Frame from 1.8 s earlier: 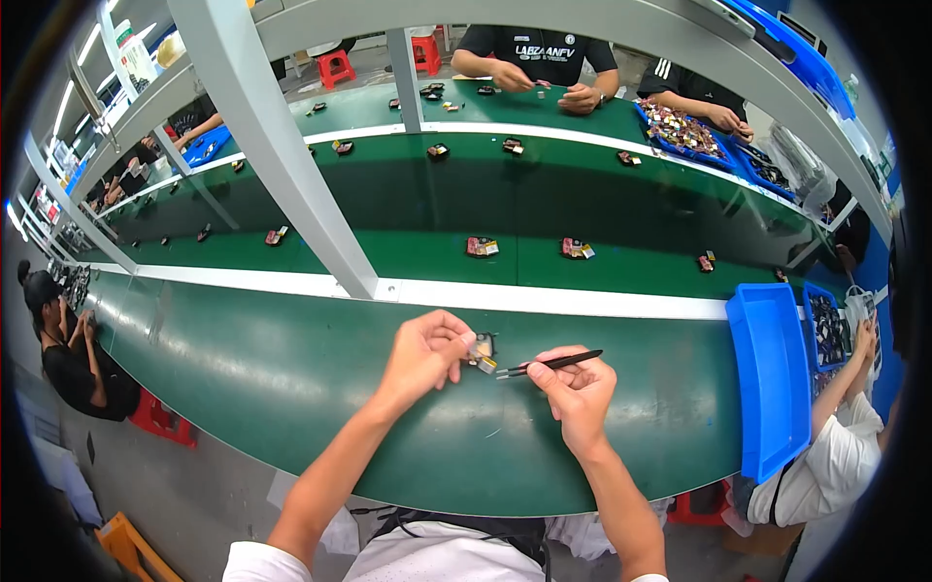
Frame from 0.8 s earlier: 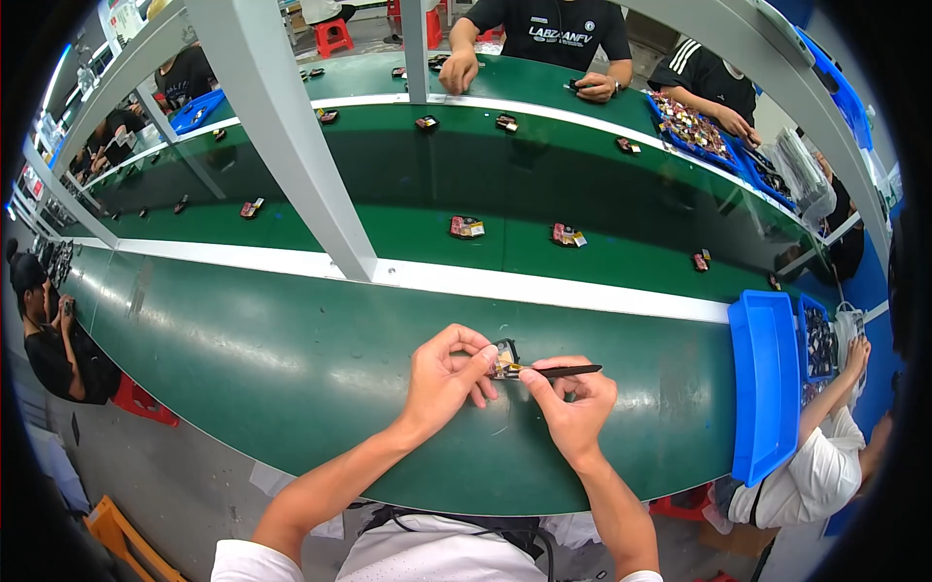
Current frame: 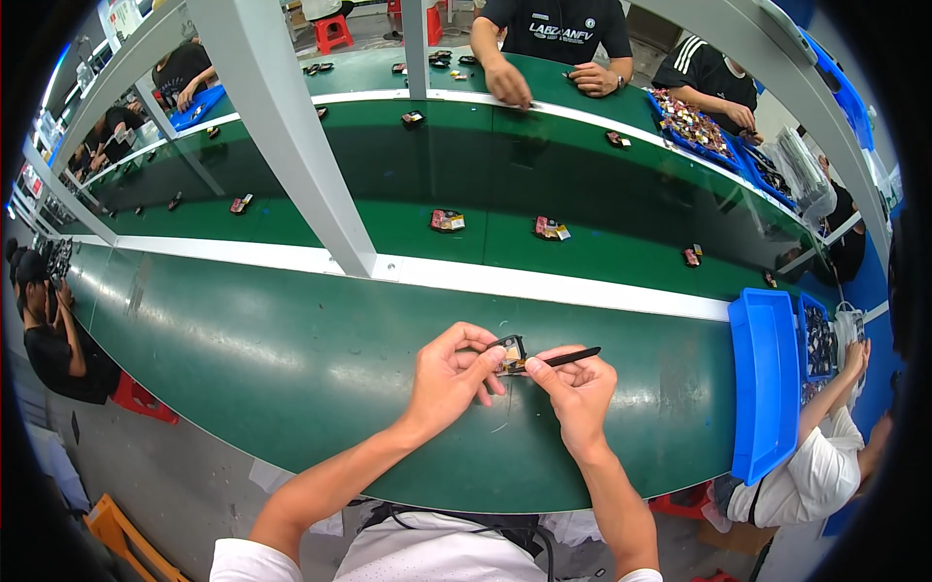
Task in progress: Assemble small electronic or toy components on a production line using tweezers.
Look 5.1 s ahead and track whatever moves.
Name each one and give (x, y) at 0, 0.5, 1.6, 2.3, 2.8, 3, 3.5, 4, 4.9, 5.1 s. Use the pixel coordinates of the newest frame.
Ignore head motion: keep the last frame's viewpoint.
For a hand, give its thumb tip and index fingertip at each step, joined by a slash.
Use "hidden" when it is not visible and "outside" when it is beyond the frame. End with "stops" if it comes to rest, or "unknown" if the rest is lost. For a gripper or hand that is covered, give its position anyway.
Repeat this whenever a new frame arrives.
black tweezers: (556, 359) (566, 359) (580, 373) (587, 373) (594, 369) (590, 373) (600, 393) (595, 396) (604, 357) (607, 356)
small black electronic module: (510, 355) (523, 355) (547, 361) (563, 359) (572, 357) (573, 357) (585, 360) (584, 362) (575, 222) (575, 222)
small black electronic module: (550, 228) (550, 228) (550, 228) (550, 228) (550, 228) (550, 228) (550, 228) (550, 228) (476, 214) (473, 215)
left hand: (499, 350)/(495, 343) (509, 352)/(503, 342) (517, 351)/(527, 343) (529, 354)/(536, 345) (534, 354)/(541, 342) (533, 350)/(541, 340) (548, 358)/(552, 343) (547, 355)/(549, 339) (458, 200)/(450, 202) (454, 205)/(448, 206)
right hand: (535, 361)/(539, 355) (544, 362)/(548, 355) (551, 372)/(559, 366) (559, 375)/(568, 370) (564, 371)/(573, 365) (564, 376)/(574, 368) (566, 387)/(576, 385) (563, 383)/(571, 384) (583, 356)/(600, 349) (583, 356)/(598, 349)

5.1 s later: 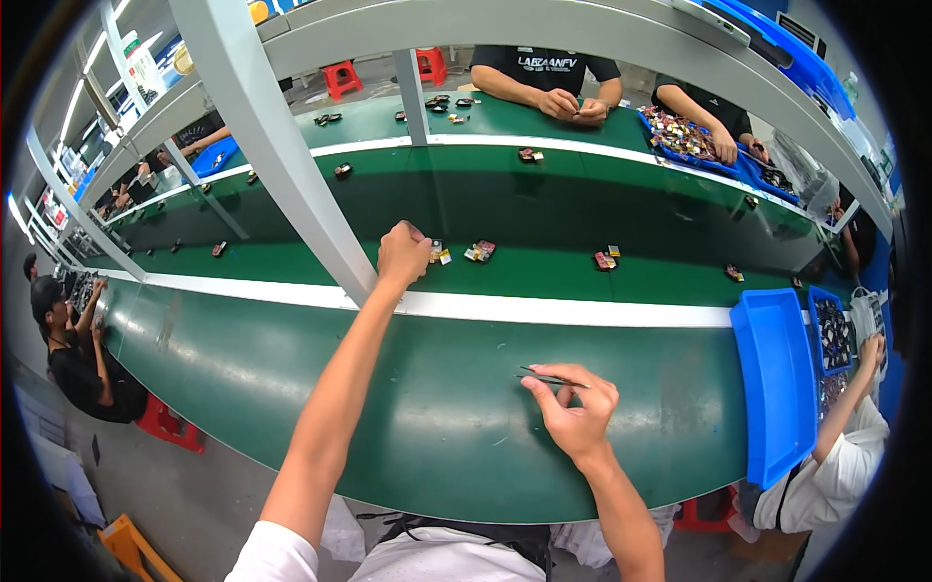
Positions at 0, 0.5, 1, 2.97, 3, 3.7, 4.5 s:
black tweezers: (553, 378) (557, 377) (565, 375) (599, 383) (600, 383) (614, 393) (617, 403)
small black electronic module: (434, 252) (500, 367) (509, 364) (574, 356) (576, 355) (606, 357) (639, 365)
left hand: (423, 244)/(418, 245) (491, 361)/(495, 357) (506, 367)/(508, 359) (541, 368)/(546, 358) (542, 368)/(547, 359) (559, 373)/(561, 362) (575, 371)/(573, 361)
right hand: (529, 379)/(542, 372) (531, 378)/(539, 374) (541, 378)/(548, 373) (570, 385)/(579, 381) (572, 384)/(581, 381) (581, 394)/(592, 389) (591, 397)/(598, 398)

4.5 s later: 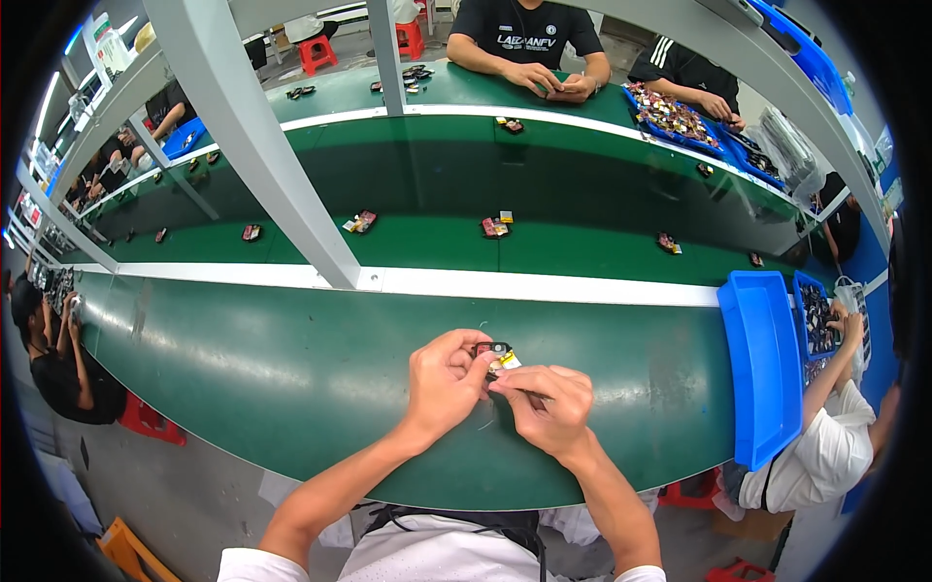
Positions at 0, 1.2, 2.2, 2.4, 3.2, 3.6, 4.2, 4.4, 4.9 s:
black tweezers: (527, 391) (544, 364) (564, 358) (562, 357) (562, 352) (567, 362) (566, 369) stops
small black electronic module: (497, 359) (427, 225) stops
small black electronic module: (497, 224) (492, 229) (517, 359) (516, 359) (518, 356) stops
left hand: (489, 353)/(489, 342) (476, 221)/(466, 222) (499, 351)/(504, 342) (498, 350)/(504, 341) (503, 352)/(507, 340) (503, 352)/(512, 340) (507, 352)/(515, 336) stops
right hand: (500, 382)/(505, 384) (524, 366)/(538, 360) (536, 363)/(547, 356) (533, 363)/(544, 355) (538, 358)/(542, 350) (537, 364)/(546, 361) (536, 370)/(545, 366) stops

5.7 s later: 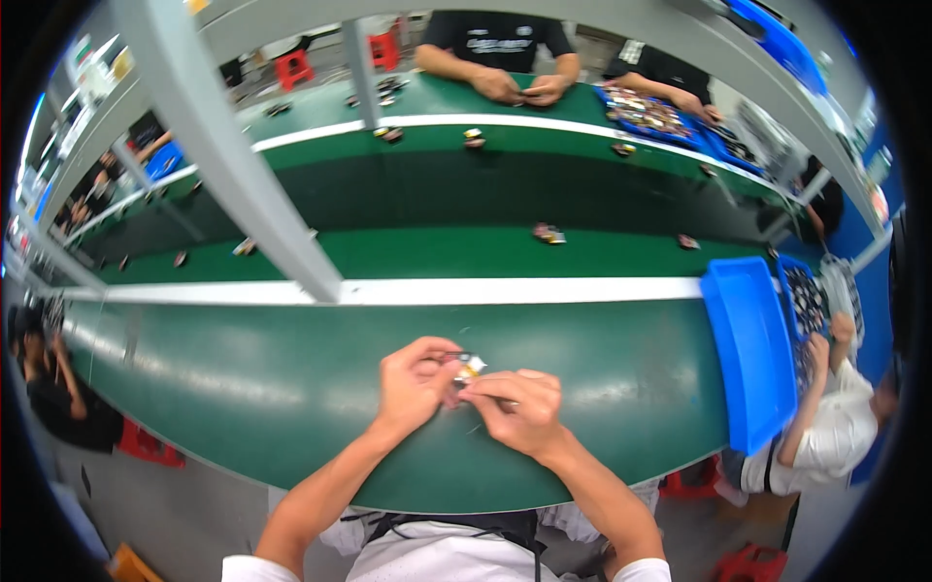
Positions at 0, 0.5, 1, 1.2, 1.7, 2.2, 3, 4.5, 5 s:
black tweezers: (498, 399) (491, 360) (494, 357) (484, 363) (476, 359) (508, 343) (526, 359) (530, 356) (531, 349)
small black electronic module: (466, 371) (396, 261) (398, 222) (359, 231) stops
small black electronic module: (549, 233) (549, 233) (549, 233) (549, 233) (520, 231) (483, 348) (469, 358) (473, 359) (477, 361)
left hand: (457, 365)/(457, 350) (403, 259)/(402, 256) (403, 205)/(395, 189) (474, 212)/(472, 210) (480, 217)/(476, 215) (439, 329)/(441, 321) (469, 361)/(470, 347) (470, 360)/(473, 347) (475, 366)/(478, 350)
right hand: (469, 391)/(472, 388) (476, 358)/(490, 354) (477, 354)/(487, 350) (467, 361)/(478, 358) (466, 356)/(479, 352) (480, 353)/(488, 348) (501, 364)/(511, 359) stops

